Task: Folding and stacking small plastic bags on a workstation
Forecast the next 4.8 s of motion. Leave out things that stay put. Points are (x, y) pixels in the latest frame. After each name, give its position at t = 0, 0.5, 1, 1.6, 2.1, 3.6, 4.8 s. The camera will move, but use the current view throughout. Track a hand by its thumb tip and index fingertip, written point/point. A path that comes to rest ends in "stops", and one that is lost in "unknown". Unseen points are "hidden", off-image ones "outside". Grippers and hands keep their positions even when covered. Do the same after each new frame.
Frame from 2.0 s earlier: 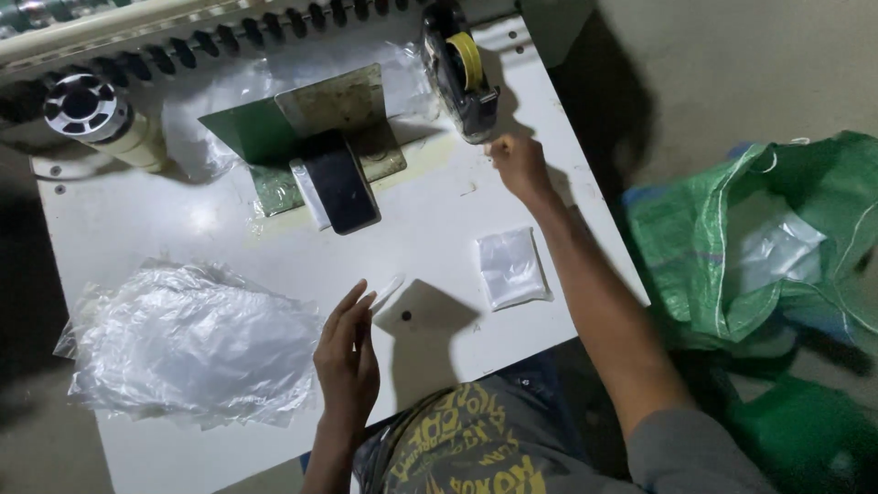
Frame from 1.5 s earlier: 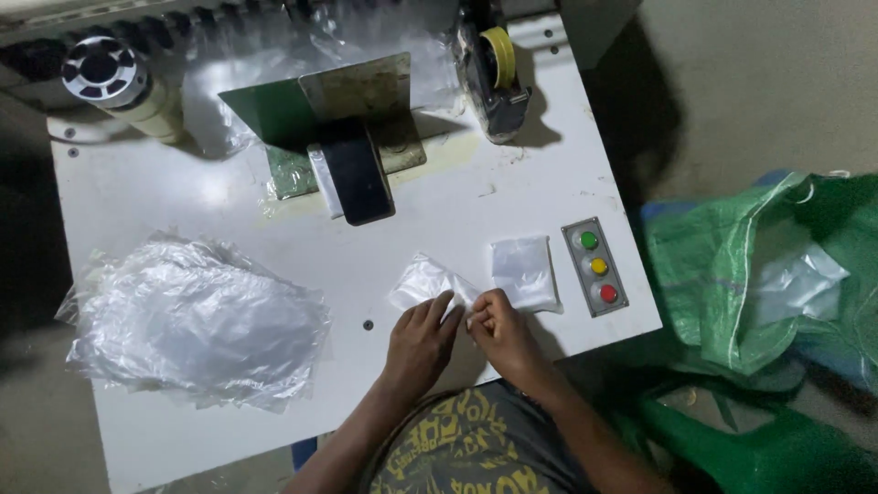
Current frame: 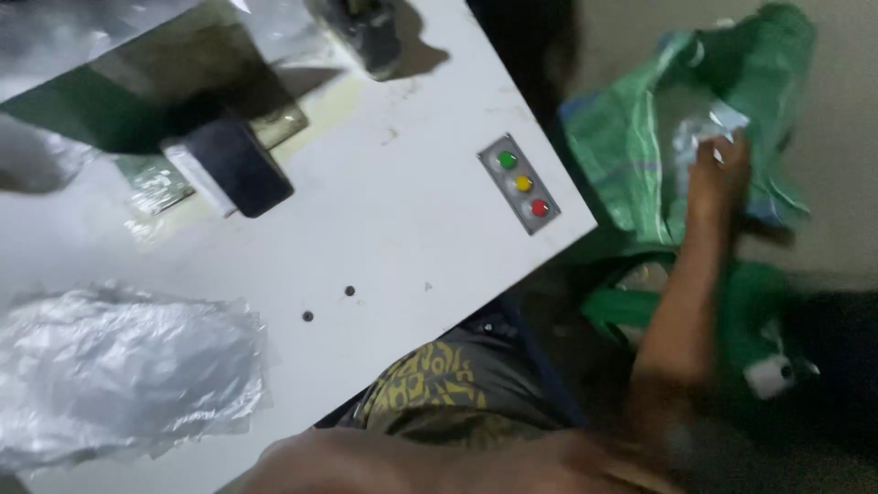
bundle of small clear plastic bags: hidden hidden (59, 86) (16, 72) outside (374, 369) (363, 327)
bundle of small clear plastic bags: hidden hidden outside outside outside (351, 185) (351, 185)
left hand: outside (414, 353)/(445, 321) (60, 154)/(71, 171) outside outside (353, 391)/(366, 379) (335, 328)/(307, 323)
right hand: (713, 135)/(739, 130) (392, 128)/(382, 111) outside/(286, 20) outside (296, 1)/outside (409, 359)/(393, 358) (388, 312)/(383, 292)

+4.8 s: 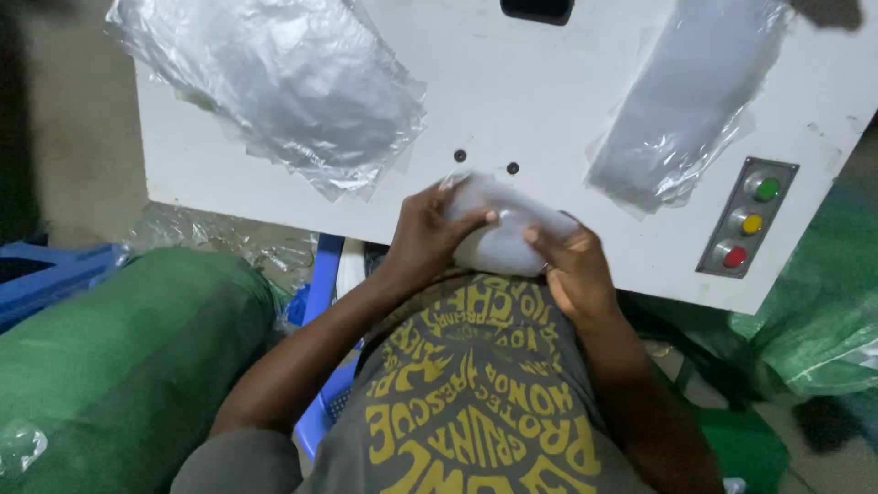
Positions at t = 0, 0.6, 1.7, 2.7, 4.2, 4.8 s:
bundle of small clear plastic bags: (505, 231) (520, 201) (554, 195) (537, 192) (497, 220) (501, 228)
single clear plastic bag: hidden hidden (487, 156) (539, 192) (502, 221) (508, 232)
left hand: (500, 218)/(473, 187) (441, 174)/(429, 113) (486, 206)/(497, 172) (531, 209)/(537, 156) (508, 199)/(506, 179) (508, 206)/(526, 181)
right hand: (527, 235)/(536, 211) (526, 221)/(537, 190) (551, 216)/(576, 207) (541, 165)/(535, 162) (521, 209)/(529, 187) (528, 210)/(524, 192)

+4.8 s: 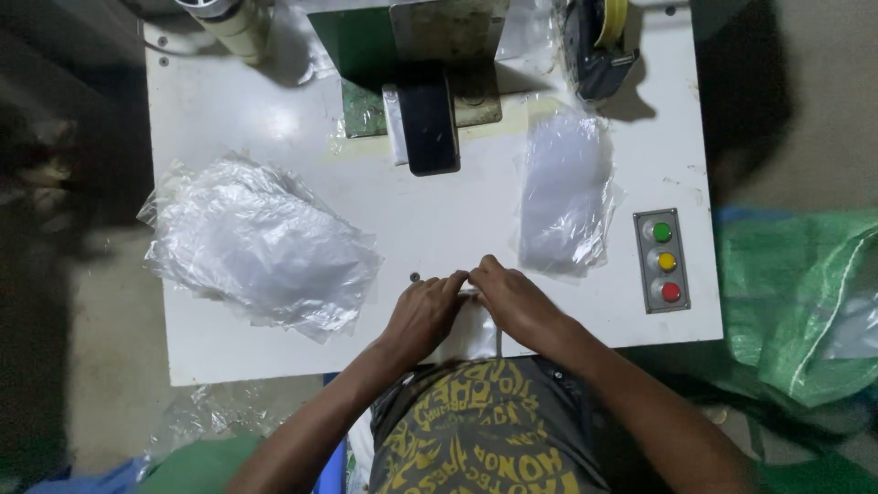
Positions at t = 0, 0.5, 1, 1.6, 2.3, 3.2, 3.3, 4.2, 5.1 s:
bundle of small clear plastic bags: (466, 318) (440, 251) (450, 267) (484, 264) (585, 267) stops
bundle of small clear plastic bags: (565, 192) (565, 192) (565, 192) (565, 192) (562, 193) (485, 371) (480, 405) (456, 351) (461, 335)
left hand: (460, 298)/(466, 275) (425, 282)/(446, 260) (439, 291)/(448, 272) (510, 292)/(516, 283) (544, 211)/(514, 190) (449, 343)/(468, 338) (451, 380)/(469, 372) (446, 346)/(433, 338) (353, 274)/(337, 258)
right hand: (477, 296)/(468, 283) (635, 33)/(639, 32) (634, 53)/(621, 75) (525, 300)/(531, 289) (578, 181)/(608, 169) (513, 376)/(488, 353) (508, 400)/(480, 370) (491, 325)/(460, 327) (460, 345)/(447, 320)

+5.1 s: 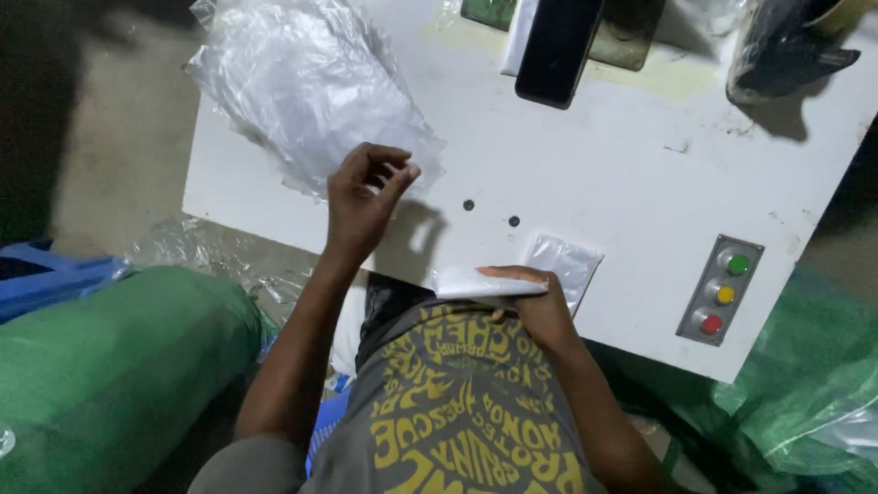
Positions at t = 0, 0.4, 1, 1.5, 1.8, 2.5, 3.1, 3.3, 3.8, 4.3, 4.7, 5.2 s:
bundle of small clear plastic bags: (488, 284) (575, 231) (558, 245) (516, 224) (522, 218) (547, 227) (548, 226) (526, 253) (519, 271) (519, 276) (561, 201) (548, 224)
single clear plastic bag: hidden (400, 189) (526, 203) (494, 207) (515, 214) (545, 228) (546, 227) (528, 241) hidden hidden hidden hidden
left hand: (416, 181)/(405, 157) (400, 181)/(406, 182) (508, 239)/(515, 209) (548, 263)/(553, 255) (563, 299)/(592, 286) (534, 255)/(527, 196) (519, 235)/(532, 191) (512, 251)/(509, 200) (524, 262)/(514, 255) (516, 252)/(529, 233) (519, 207)/(547, 199) (520, 253)/(547, 243)
right hand: (491, 296)/(488, 266) (563, 252)/(572, 231) (572, 251)/(575, 239) (544, 243)/(546, 265) (551, 252)/(555, 255) (589, 228)/(600, 192) (544, 240)/(567, 196) (539, 248)/(557, 209) (531, 261)/(523, 258) (535, 259)/(531, 244) (712, 130)/(748, 103) (834, 18)/(810, 37)

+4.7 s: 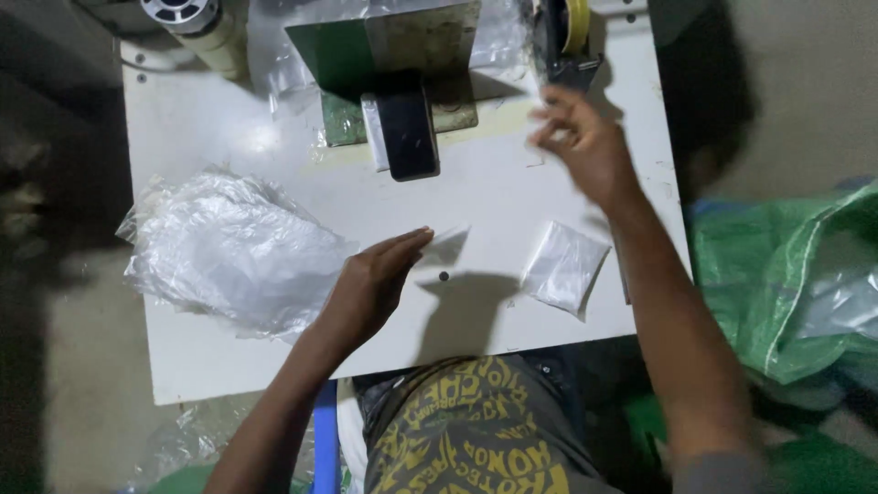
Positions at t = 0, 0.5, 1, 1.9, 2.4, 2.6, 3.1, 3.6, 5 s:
bundle of small clear plastic bags: (564, 268) (564, 268) (564, 268) (564, 268) (568, 266) (651, 236) outside hidden hidden
bundle of small clear plastic bags: (439, 244) (452, 264) (464, 259) (549, 285) (566, 270) (653, 236) outside hidden hidden
left hand: (414, 263)/(433, 247) (445, 298)/(462, 280) (466, 293)/(479, 281) (537, 243)/(537, 219) (558, 286)/(528, 253) (536, 278)/(530, 256) (493, 269)/(497, 247) (268, 154)/(264, 146) (268, 27)/(284, 34)
right hand: (529, 146)/(542, 119) (578, 40)/(573, 56) (532, 185)/(524, 181) (569, 295)/(558, 308) (580, 283)/(576, 279) (676, 262)/(668, 259) (641, 235)/(634, 214) (483, 199)/(480, 180) (499, 7)/(495, 24)

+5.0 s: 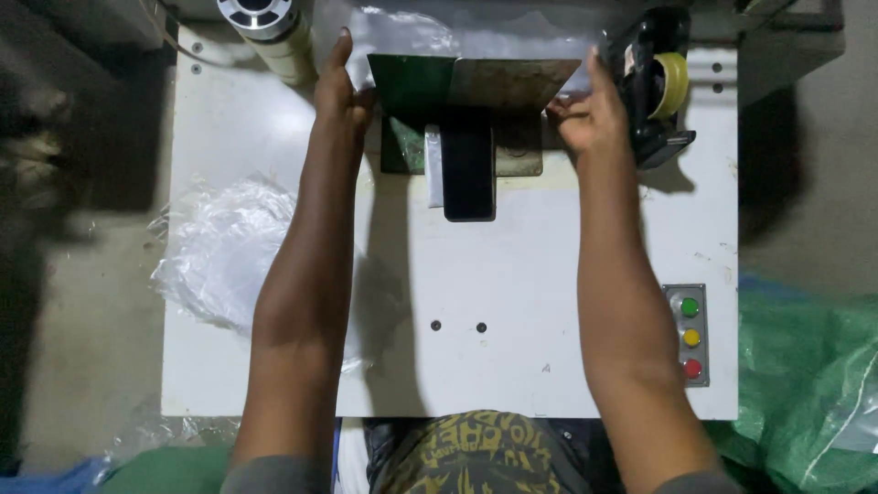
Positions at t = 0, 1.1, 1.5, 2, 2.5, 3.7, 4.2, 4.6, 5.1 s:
bundle of small clear plastic bags: (391, 33) (291, 195) (479, 304) (508, 356) (461, 401) (481, 354) (515, 335) (485, 365) (474, 337)
bundle of small clear plastic bags: (535, 36) (585, 245) (592, 248) stops
single clear plastic bag: hidden hidden hidden hidden hidden hidden (366, 325) (415, 358) (435, 324)
left hand: (346, 36)/(357, 43) (337, 215)/(294, 184) (479, 332)/(456, 274) (467, 391)/(456, 378) (436, 431)/(455, 461) (470, 350)/(454, 312) (359, 322)/(359, 321) (433, 386)/(431, 371) (495, 371)/(496, 348)
right hand: (594, 54)/(580, 66) (608, 302)/(601, 272) (487, 355)/(499, 291) (522, 417)/(520, 366) (522, 403)/(523, 346) (480, 376)/(487, 333) (512, 349)/(518, 328) (494, 376)/(487, 359) (494, 365)/(499, 325)

